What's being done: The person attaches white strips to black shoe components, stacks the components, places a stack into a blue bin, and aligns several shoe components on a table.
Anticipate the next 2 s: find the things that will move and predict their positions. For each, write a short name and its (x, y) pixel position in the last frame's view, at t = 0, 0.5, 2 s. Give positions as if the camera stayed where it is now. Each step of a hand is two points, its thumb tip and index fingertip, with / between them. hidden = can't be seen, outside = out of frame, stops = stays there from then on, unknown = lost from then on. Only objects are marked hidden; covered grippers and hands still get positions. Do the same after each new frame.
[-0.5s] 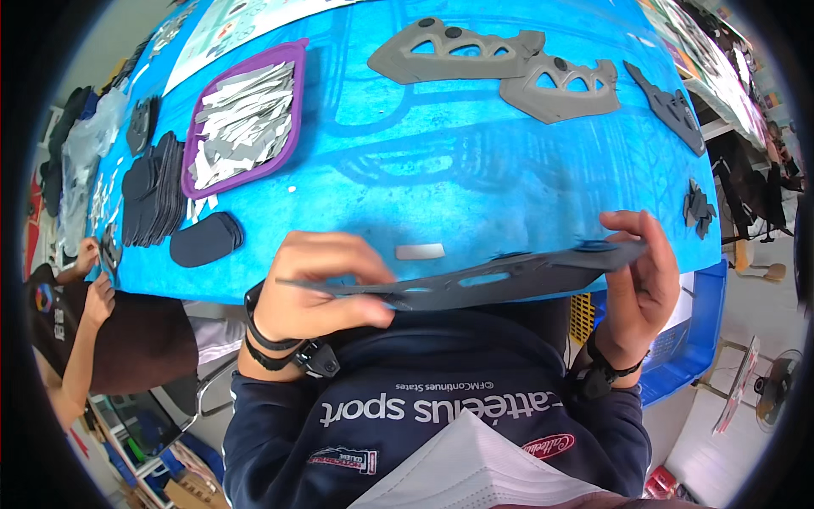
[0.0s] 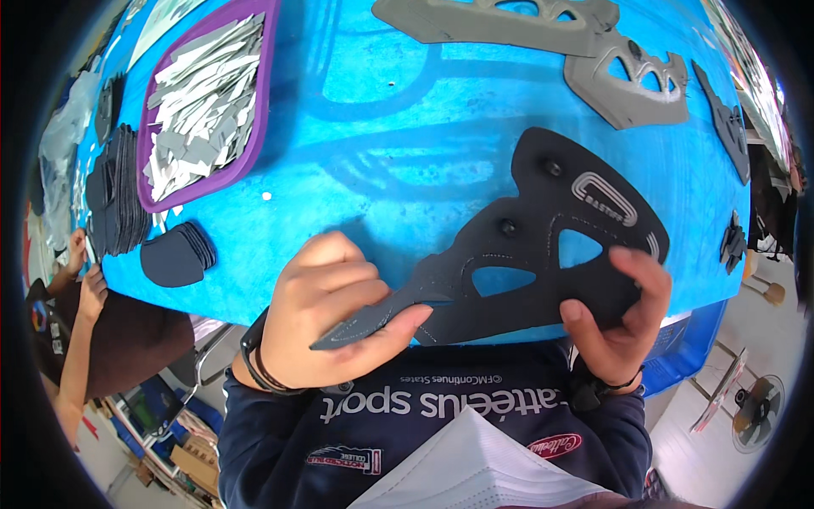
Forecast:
black shoe component with cutouts: (534, 261) (528, 253) (652, 194)
left hand: (408, 313)/(378, 310) (406, 303)/(382, 303) (216, 228)/(211, 138)
right hand: (555, 308)/(607, 253) (549, 298)/(577, 299) (701, 289)/(715, 282)

